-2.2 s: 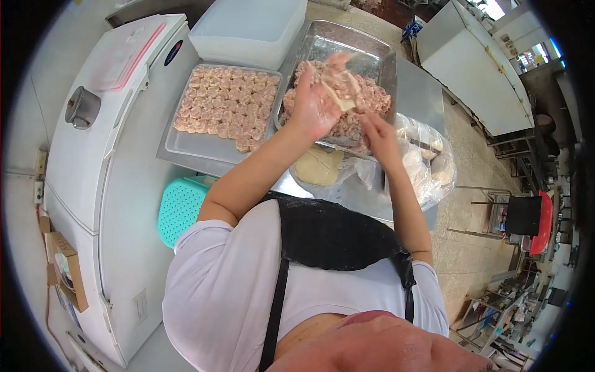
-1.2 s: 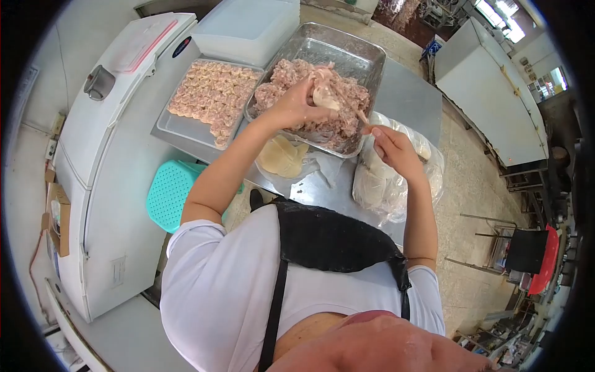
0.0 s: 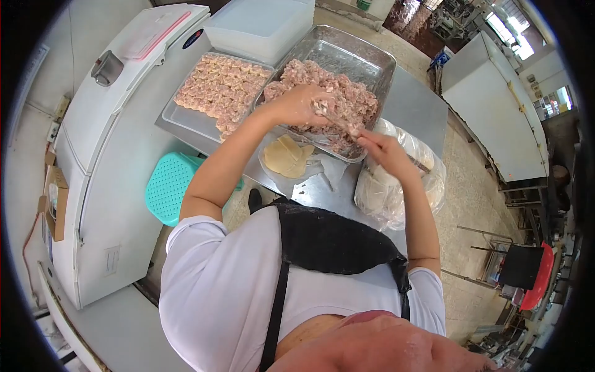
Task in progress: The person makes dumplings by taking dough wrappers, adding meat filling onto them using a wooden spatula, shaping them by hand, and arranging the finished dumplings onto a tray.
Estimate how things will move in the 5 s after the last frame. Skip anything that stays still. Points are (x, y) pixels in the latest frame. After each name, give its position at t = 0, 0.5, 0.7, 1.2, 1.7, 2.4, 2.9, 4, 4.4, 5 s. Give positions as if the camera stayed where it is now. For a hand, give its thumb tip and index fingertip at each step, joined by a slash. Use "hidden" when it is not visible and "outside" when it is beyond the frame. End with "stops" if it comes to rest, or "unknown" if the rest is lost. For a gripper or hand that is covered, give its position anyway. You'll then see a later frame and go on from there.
wooden spatula: (342, 125) (342, 115) (294, 120) (279, 135) (287, 142) (336, 131) (324, 136) (301, 86) (330, 140) (316, 116)
dough wrapper dumpling: (322, 106) (288, 96) (255, 92) (201, 111) (213, 118) hidden hidden hidden hidden hidden
dough wrapper dumpling: hidden hidden hidden hidden hidden (291, 158) (276, 136) (285, 75) (265, 72) (297, 100)
left hand: (327, 122)/(332, 104) (297, 110)/(299, 95) (260, 107)/(266, 89) (199, 121)/(200, 103) (212, 123)/(214, 106) (296, 153)/(299, 143) (267, 133)/(271, 130) (262, 53)/(290, 59) (245, 55)/(265, 55) (263, 73)/(296, 81)
right hand: (365, 139)/(364, 130) (351, 130)/(353, 124) (302, 128)/(307, 118) (280, 154)/(285, 148) (290, 163)/(294, 158) (341, 123)/(347, 124) (337, 129)/(342, 131) (310, 102)/(312, 102) (349, 143)/(358, 150) (342, 132)/(343, 123)

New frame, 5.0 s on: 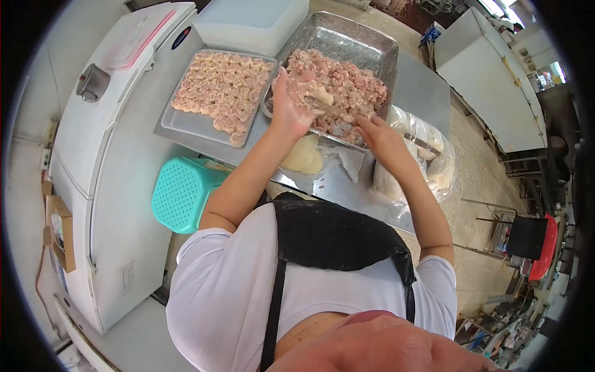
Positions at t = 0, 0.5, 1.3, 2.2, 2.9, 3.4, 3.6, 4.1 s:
wooden spatula: (337, 112) (341, 133) (351, 115) (352, 107) (275, 115) (299, 139) (311, 139) (341, 124)
dough wrapper dumpling: (314, 96) (273, 94) (322, 106) (319, 98) (198, 108) (207, 119) (210, 118) hidden
left hand: (276, 69)/(310, 75) (263, 85)/(270, 74) (330, 117)/(332, 96) (329, 114)/(327, 83) (202, 120)/(203, 96) (211, 125)/(206, 104) (214, 120)/(208, 101) (228, 131)/(222, 116)
right hand: (365, 126)/(364, 117) (363, 132)/(365, 140) (378, 126)/(375, 117) (377, 127)/(378, 116) (296, 142)/(302, 134) (309, 165)/(313, 159) (323, 165)/(327, 159) (363, 147)/(362, 139)

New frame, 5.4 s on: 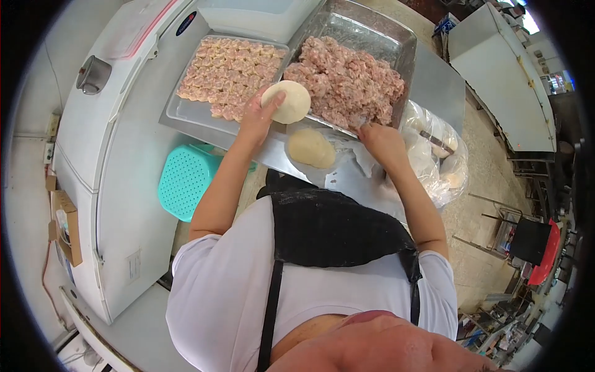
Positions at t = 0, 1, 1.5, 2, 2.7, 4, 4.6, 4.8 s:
wooden spatula: (342, 128) (354, 89) (387, 105) (387, 99) (377, 105) (368, 97) (372, 91) (372, 90)
dough wrapper dumpling: (286, 101) (322, 66) (358, 85) (344, 87) (349, 94) (192, 97) (198, 109) (201, 103)
left hand: (279, 89)/(285, 88) (311, 35)/(341, 47) (366, 94)/(371, 61) (353, 100)/(350, 82) (359, 104)/(357, 72) (201, 103)/(198, 90) (205, 113)/(202, 89) (207, 107)/(204, 85)
right hand: (362, 129)/(371, 133) (381, 118)/(385, 106) (408, 129)/(400, 120) (405, 120)/(402, 106) (402, 129)/(401, 116) (365, 110)/(365, 107) (370, 110)/(366, 108) (370, 110)/(365, 110)

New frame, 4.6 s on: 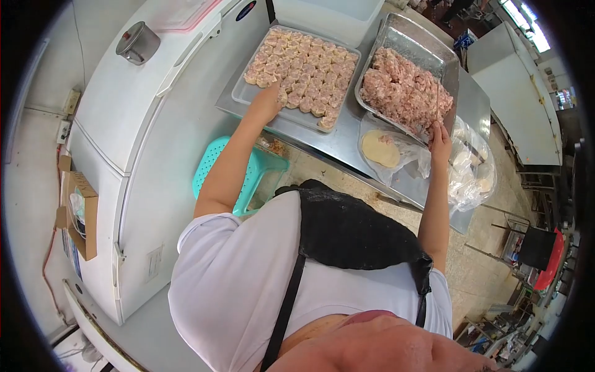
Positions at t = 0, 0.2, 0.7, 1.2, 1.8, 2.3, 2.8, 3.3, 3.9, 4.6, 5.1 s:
wooden spatula: (438, 104) (438, 103) (431, 105) (425, 112) (427, 96) (437, 92) (444, 108) (430, 125) (419, 136) (428, 127) (418, 126)
dough wrapper dumpling: (381, 148) (381, 148) (381, 148) (381, 148) (381, 148) (381, 148) (387, 151) (408, 127) (399, 119) (402, 74) (392, 101)
left hand: (280, 101)/(279, 76) (282, 95)/(282, 72) (279, 90)/(282, 70) (280, 91)/(271, 72) (408, 88)/(408, 67) (405, 89)/(407, 79) (397, 141)/(400, 137) (413, 123)/(417, 117) (405, 117)/(411, 111) (407, 59)/(411, 63) (398, 92)/(400, 88)
right hand: (436, 120)/(431, 118) (436, 120)/(430, 119) (434, 122)/(428, 120) (434, 125)/(425, 123) (443, 118)/(440, 106) (459, 114)/(452, 99) (467, 122)/(459, 113) (449, 134)/(446, 132) (440, 140)/(440, 141) (442, 130)/(444, 134) (424, 123)/(428, 127)

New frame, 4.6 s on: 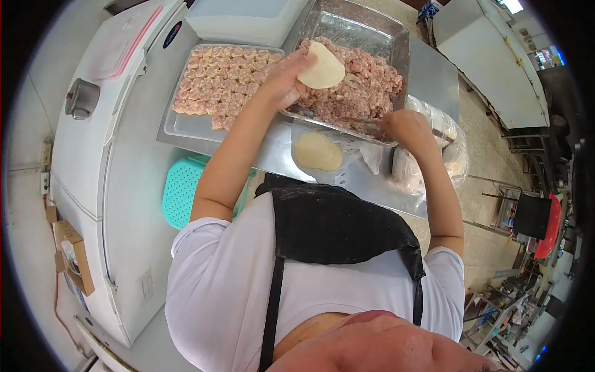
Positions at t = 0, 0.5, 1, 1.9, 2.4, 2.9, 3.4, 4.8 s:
wooden spatula: (364, 121) (354, 121) (351, 129) (355, 97) (388, 96) (375, 120) (388, 119) (269, 139)
dough wrapper dumpling: (321, 67) (316, 100) (315, 145) (321, 79) (338, 69) (351, 103) (339, 93) (198, 112)
left hand: (312, 52)/(322, 54) (307, 94)/(315, 86) (317, 149)/(322, 145) (293, 52)/(325, 49) (329, 54)/(338, 51) (367, 125)/(374, 107) (362, 114)/(352, 87) (194, 128)/(185, 104)
right hand: (381, 122)/(387, 125) (360, 116)/(368, 119) (366, 124)/(373, 128) (381, 120)/(383, 108) (402, 120)/(399, 105) (403, 137)/(397, 124) (409, 125)/(408, 118) (296, 167)/(301, 153)

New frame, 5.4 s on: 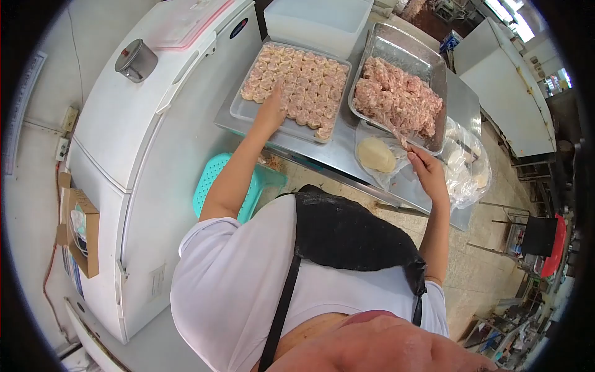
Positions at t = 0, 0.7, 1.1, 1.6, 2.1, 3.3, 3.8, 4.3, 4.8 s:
wooden spatula: (395, 130) (431, 129) (434, 133) (416, 132) (386, 127) (394, 125) (415, 104) (453, 120) (448, 121)
dough wrapper dumpling: hidden (378, 154) (378, 154) (380, 155) (384, 145) (366, 78) (396, 90) (425, 94) (415, 106)
left hand: (286, 110)/(279, 77) (306, 123)/(305, 102) (323, 125)/(319, 107) (377, 151)/(373, 143) (385, 140)/(380, 135) (348, 60)/(362, 60) (379, 61)/(396, 69) (434, 94)/(432, 81) (424, 118)/(425, 104)
right hand: (410, 153)/(408, 146) (446, 135)/(449, 140) (446, 136)/(447, 139) (428, 134)/(432, 136) (411, 134)/(412, 138) (410, 126)/(417, 132) (435, 122)/(434, 118) (468, 128)/(462, 125) (460, 138)/(457, 130)

